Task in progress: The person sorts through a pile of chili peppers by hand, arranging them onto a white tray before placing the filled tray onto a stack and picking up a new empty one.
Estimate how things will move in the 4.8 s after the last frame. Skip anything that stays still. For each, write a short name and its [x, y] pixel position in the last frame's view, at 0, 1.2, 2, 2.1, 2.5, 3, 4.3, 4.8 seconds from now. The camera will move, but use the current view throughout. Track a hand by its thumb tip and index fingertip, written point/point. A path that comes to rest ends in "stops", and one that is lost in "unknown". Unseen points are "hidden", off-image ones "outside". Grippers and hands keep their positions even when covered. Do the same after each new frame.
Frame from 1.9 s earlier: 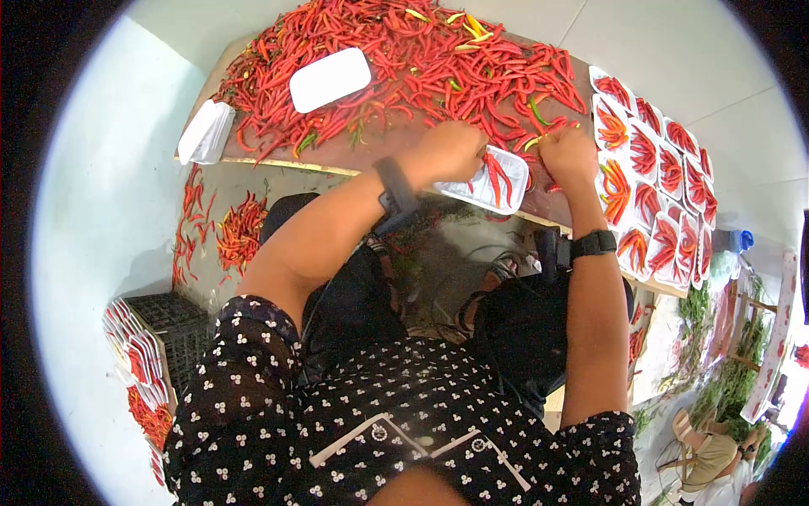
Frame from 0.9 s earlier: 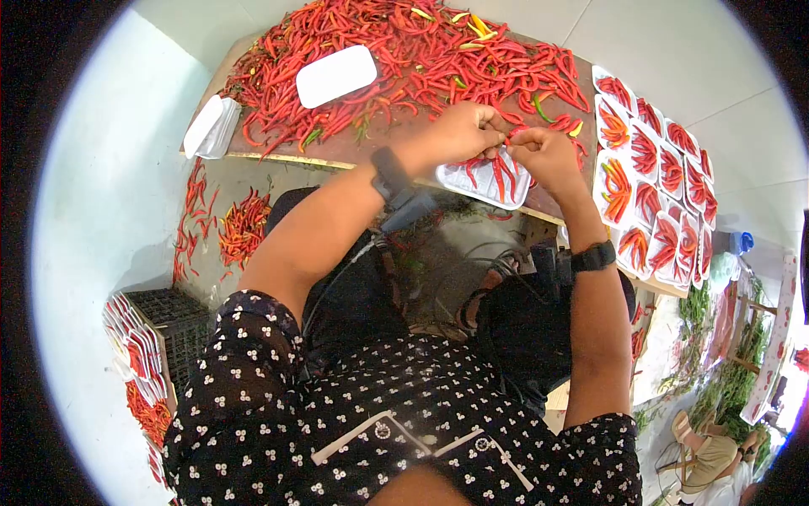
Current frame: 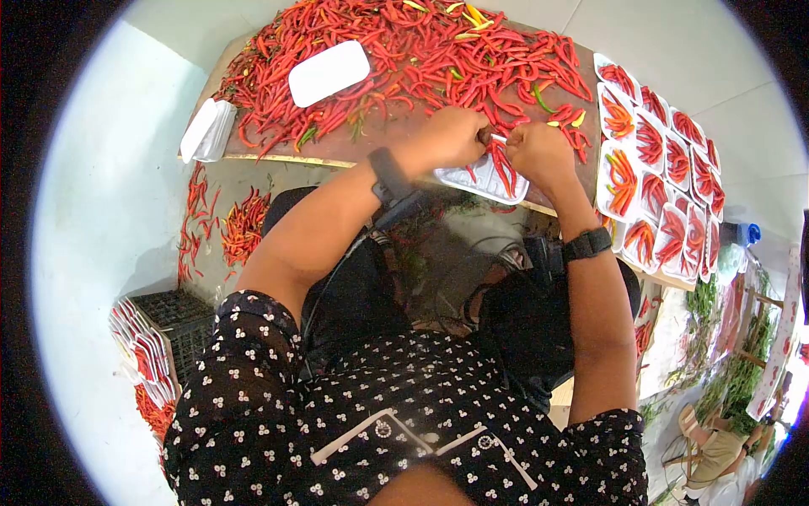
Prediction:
left hand: [483, 149]/[481, 141] [482, 129]/[481, 128] [479, 136]/[486, 124] [470, 137]/[473, 125] [482, 154]/[476, 143] [486, 138]/[482, 134] [477, 133]/[475, 124] [477, 136]/[477, 125]
right hand: [516, 147]/[517, 147] [494, 138]/[496, 134] [505, 130]/[506, 126] [503, 131]/[505, 126] [507, 129]/[509, 125] [498, 129]/[496, 127] [503, 138]/[501, 130] [499, 137]/[497, 133]

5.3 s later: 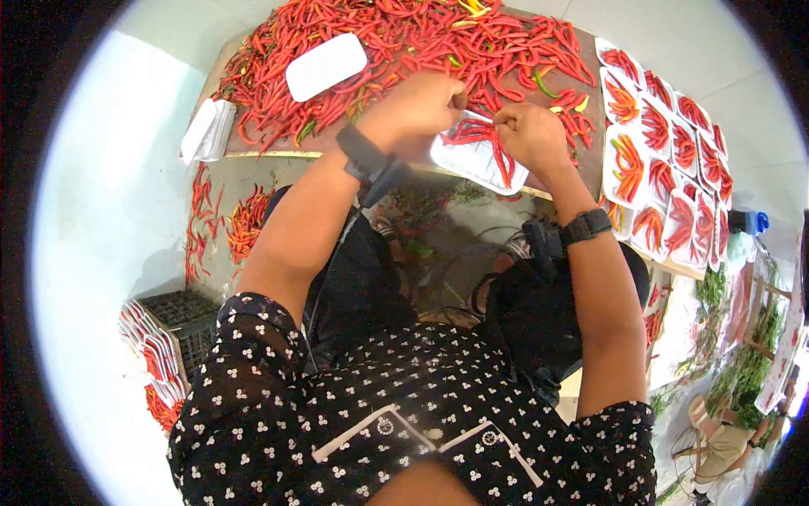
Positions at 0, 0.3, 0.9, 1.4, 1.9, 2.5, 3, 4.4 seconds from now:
red chili pepper: hidden hidden hidden hidden hidden hidden [552, 120] [507, 116]
left hand: [455, 114]/[458, 108] [456, 123]/[459, 116] [458, 120]/[463, 112] [457, 118]/[458, 114] [441, 115]/[439, 114] [447, 110]/[441, 101] [456, 114]/[449, 107] [501, 128]/[493, 124]
right hand: [502, 127]/[502, 124] [501, 124]/[500, 123] [499, 130]/[500, 126] [498, 129]/[498, 125] [540, 128]/[539, 123] [586, 143]/[591, 139] [555, 129]/[564, 130] [517, 114]/[513, 111]

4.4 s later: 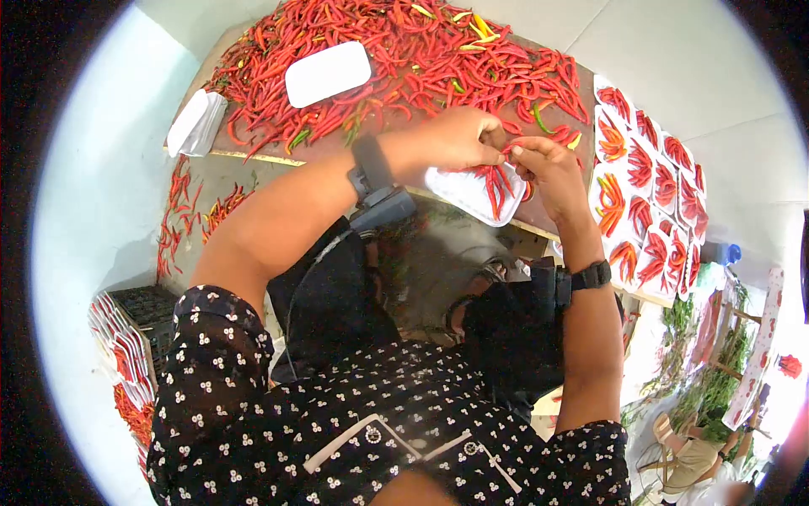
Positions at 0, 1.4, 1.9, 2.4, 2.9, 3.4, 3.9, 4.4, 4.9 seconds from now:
red chili pepper: [507, 151] [492, 169] [491, 168] hidden hidden hidden hidden hidden hidden
red chili pepper: hidden hidden hidden hidden [517, 139] [504, 126] [518, 133] [509, 156] [499, 162]
left hand: [500, 163]/[492, 157] [473, 169]/[475, 157] [475, 172]/[475, 162] [474, 152]/[470, 147] [472, 144]/[462, 135] [495, 129]/[500, 111] [508, 146]/[512, 151] [500, 144]/[503, 141] [484, 154]/[481, 147]
right hand: [516, 150]/[511, 145] [501, 168]/[502, 180] [498, 172]/[499, 181] [537, 151]/[534, 146] [519, 147]/[518, 133] [512, 133]/[507, 139] [528, 136]/[514, 127] [521, 158]/[514, 149] [512, 162]/[506, 154]

